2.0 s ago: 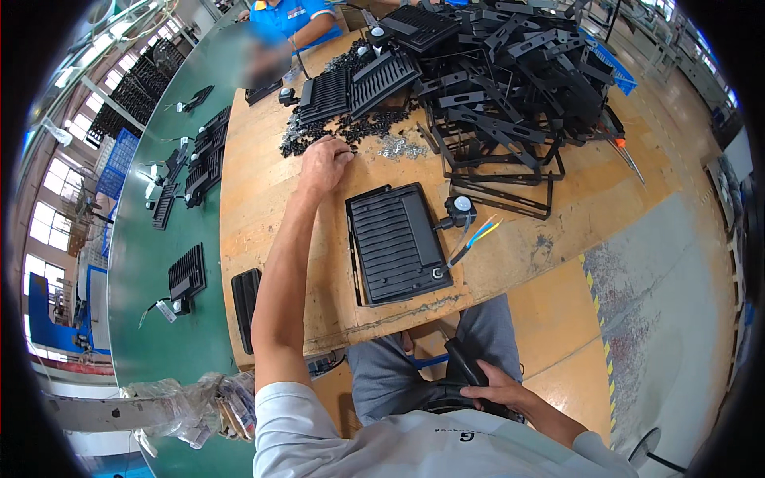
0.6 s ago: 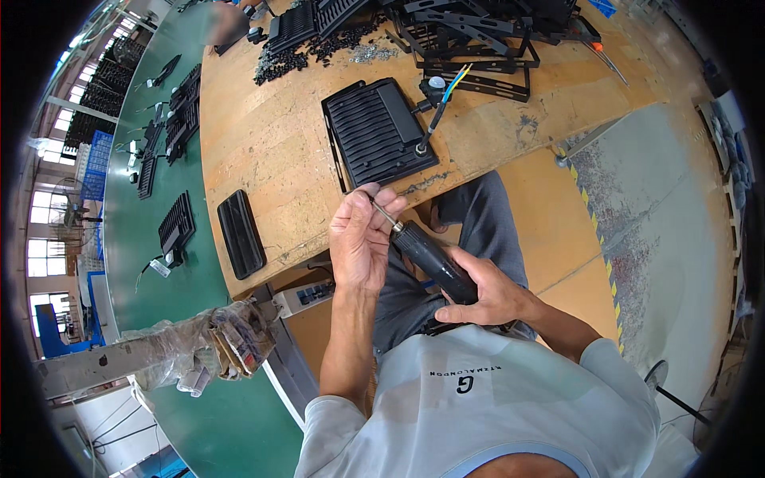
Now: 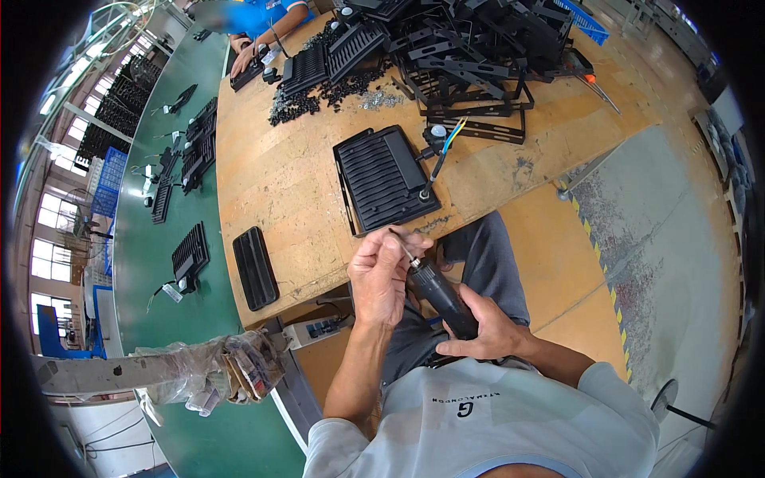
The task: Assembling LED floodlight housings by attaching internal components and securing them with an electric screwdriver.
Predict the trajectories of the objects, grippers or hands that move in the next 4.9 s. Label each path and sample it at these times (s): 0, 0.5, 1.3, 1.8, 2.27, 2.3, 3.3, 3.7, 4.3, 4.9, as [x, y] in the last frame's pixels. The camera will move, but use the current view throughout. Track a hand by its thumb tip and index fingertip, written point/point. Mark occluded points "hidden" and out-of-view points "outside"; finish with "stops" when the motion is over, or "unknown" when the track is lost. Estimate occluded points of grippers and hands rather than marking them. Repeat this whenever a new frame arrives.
black electric screwdriver: [443, 300] [464, 295] [472, 296] [486, 296] [473, 298] [473, 298] [463, 293] stops
black floodlight housing with sensor: [386, 178] [386, 178] [386, 178] [404, 195] [404, 188] stops
left hand: [390, 237]/[405, 233] [330, 120]/[330, 114] [333, 108]/[333, 107] [370, 167]/[368, 162] [410, 225]/[410, 221] [411, 225]/[410, 221] [413, 224]/[414, 218] [410, 227]/[418, 218] [409, 211]/[416, 191] [424, 197]/[438, 174]
right hand: [439, 353]/[440, 302] [457, 345]/[455, 298] [466, 341]/[464, 305] [481, 343]/[476, 307] [470, 342]/[468, 312] [470, 342]/[468, 311] [457, 341]/[462, 308] [456, 338]/[459, 306] [459, 337]/[453, 303] [461, 333]/[452, 292]

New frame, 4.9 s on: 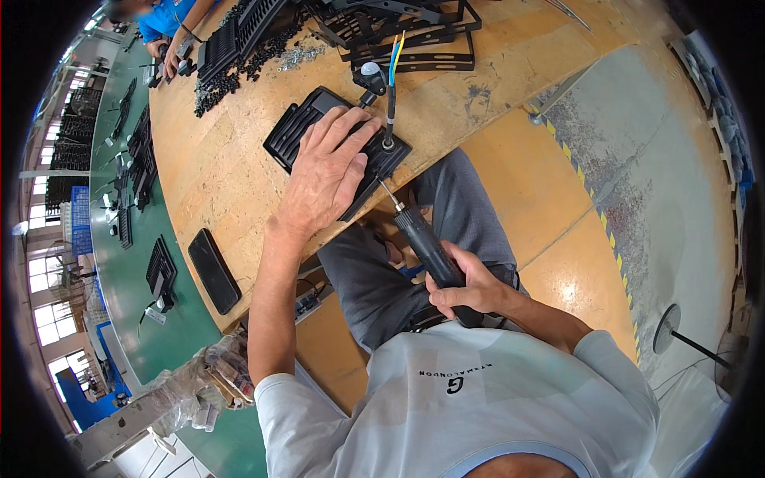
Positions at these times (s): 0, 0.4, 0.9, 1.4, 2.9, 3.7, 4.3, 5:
black electric screwdriver: [432, 252] [433, 251] [450, 246] [456, 246] [426, 281] [399, 307] [404, 307] [423, 284]
black floodlight housing with sensor: [338, 151] [338, 151] [339, 149] [342, 151] [297, 452] outside hidden hidden
left hand: [359, 156]/[372, 124] [360, 150]/[375, 123] [363, 152]/[384, 129] [364, 158]/[389, 133] outside/[263, 475] outside outside outside
right hand: [433, 300]/[417, 253] [434, 298]/[421, 256] [452, 291]/[438, 257] [461, 290]/[440, 251] [452, 300]/[425, 280] [428, 318]/[405, 302] [426, 330]/[414, 297] [438, 314]/[426, 282]

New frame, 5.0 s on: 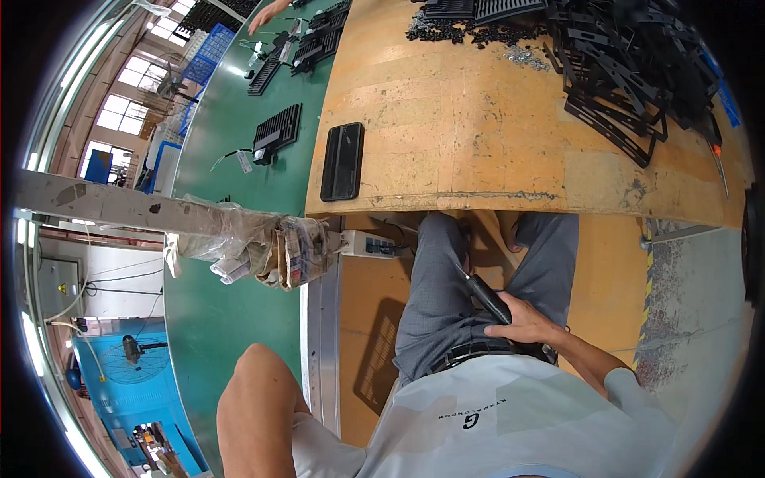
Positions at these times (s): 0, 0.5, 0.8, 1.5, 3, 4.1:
black electric screwdriver: [491, 301] [496, 296] [490, 294] [464, 283] [496, 288] [519, 296]
black floodlight housing with sensor: hidden [204, 247] [204, 247] [233, 311] hidden hidden
black floodlight housing with sensor: [276, 130] [276, 130] [276, 130] [276, 130] [280, 135] [442, 47]
left hand: outside [264, 363]/[267, 361] [225, 254]/[210, 256] [274, 292]/[255, 277] [248, 141]/[245, 152] [377, 3]/[378, 10]
right hand: [487, 333]/[493, 302] [490, 325]/[495, 298] [488, 324]/[494, 297] [469, 304]/[467, 283] [489, 313]/[491, 293] [508, 321]/[520, 304]

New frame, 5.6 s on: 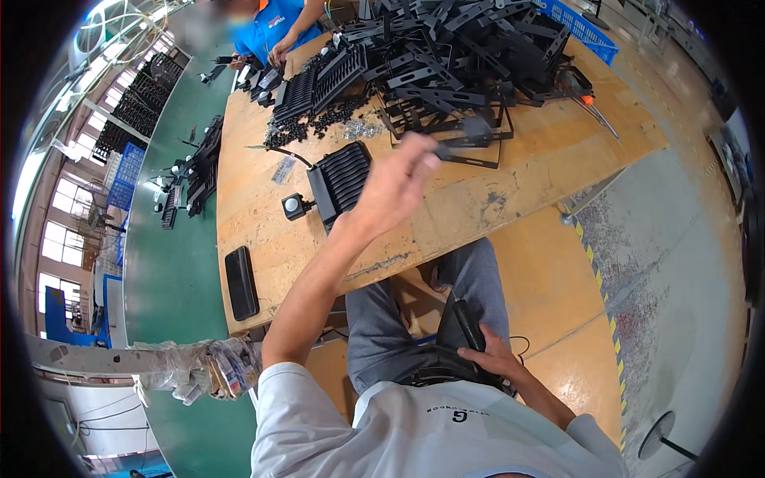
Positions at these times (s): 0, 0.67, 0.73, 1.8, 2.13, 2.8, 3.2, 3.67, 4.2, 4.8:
black electric screwdriver: [470, 327] [451, 328] [452, 327] [457, 327] [455, 328] [460, 328] [459, 328] [460, 327] [458, 321] [435, 316]
black floodlight housing with sensor: [344, 185] [344, 185] [344, 185] [353, 216] stops
black U-shaped metal bracket: [460, 146] [386, 169] [388, 168] [386, 197] [383, 197] stops
left hand: [432, 166]/[432, 155] [374, 175]/[396, 173] [373, 176]/[394, 173] [372, 190]/[380, 179] [386, 254]/[392, 211] [273, 168]/[273, 164] [269, 158]/[268, 154] [320, 144]/[320, 140] [294, 128]/[295, 127] [290, 242]/[291, 226]
right hand: [459, 352]/[475, 324] [441, 354]/[463, 326] [441, 354]/[465, 324] [446, 351]/[470, 323] [444, 354]/[465, 326] [450, 354]/[467, 326] [447, 353]/[463, 328] [447, 350]/[472, 325] [447, 347]/[465, 323] [424, 363]/[434, 310]

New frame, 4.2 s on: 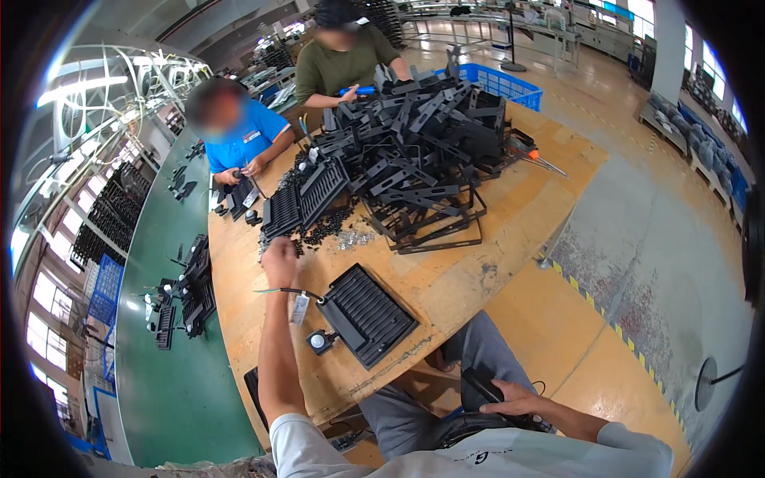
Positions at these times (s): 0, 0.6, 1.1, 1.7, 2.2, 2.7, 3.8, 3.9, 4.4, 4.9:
black electric screwdriver: [483, 386] [471, 381] [467, 396] [468, 396] [460, 381] [478, 362] [490, 374] [490, 376] [490, 381] [472, 389]
black U-shaped metal bracket: [391, 292] [391, 292] [391, 292] [391, 292] [391, 292] [391, 292] [391, 292] [391, 292] [391, 292] [403, 304]
black U-shaped metal bracket: hidden hidden hidden hidden hidden hidden [396, 240] [398, 251] [445, 247] [433, 247]
left hand: [289, 245]/[289, 244] [331, 349]/[327, 335] [405, 354]/[413, 347] [413, 356]/[416, 351] [411, 336]/[418, 330] [418, 297]/[421, 288] [358, 246]/[372, 231] [365, 253]/[381, 242] [421, 246]/[428, 225] [392, 311]/[386, 283]
right hand: [481, 410]/[489, 386] [476, 422]/[468, 378] [470, 419]/[462, 397] [475, 410]/[456, 402] [458, 421]/[463, 381] [471, 406]/[468, 359] [483, 410]/[483, 377] [482, 412]/[482, 378] [483, 415]/[482, 384] [474, 429]/[465, 392]

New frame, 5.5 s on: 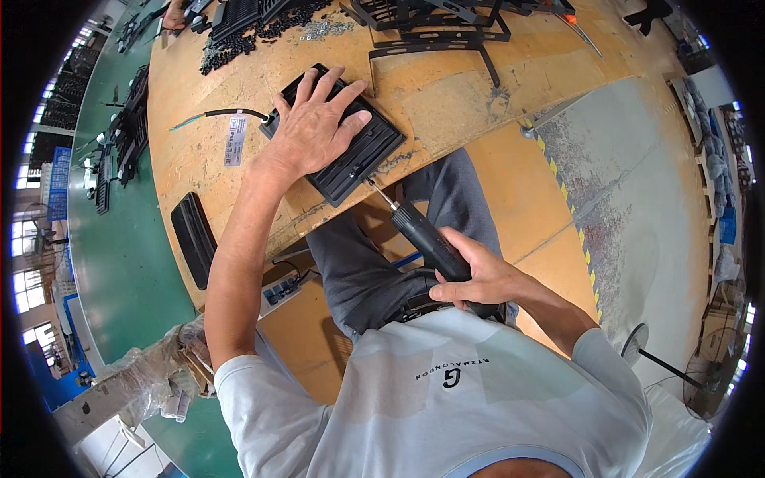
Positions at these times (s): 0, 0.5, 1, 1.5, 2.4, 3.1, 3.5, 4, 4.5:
black electric screwdriver: [432, 244] [425, 241] [422, 240] [423, 243] [420, 240] [415, 237] [417, 234] [418, 236] [424, 238]
black U-shaped metal bracket: [379, 110] [376, 107] [373, 105] [368, 97] [368, 97] [368, 97] [371, 94] stops
right hand: [431, 296]/[423, 247] [427, 294]/[422, 253] [426, 290]/[419, 251] [426, 293]/[416, 255] [427, 290]/[416, 249] [423, 289]/[407, 239] [424, 284]/[408, 232] [424, 287]/[410, 231] [427, 286]/[419, 244]

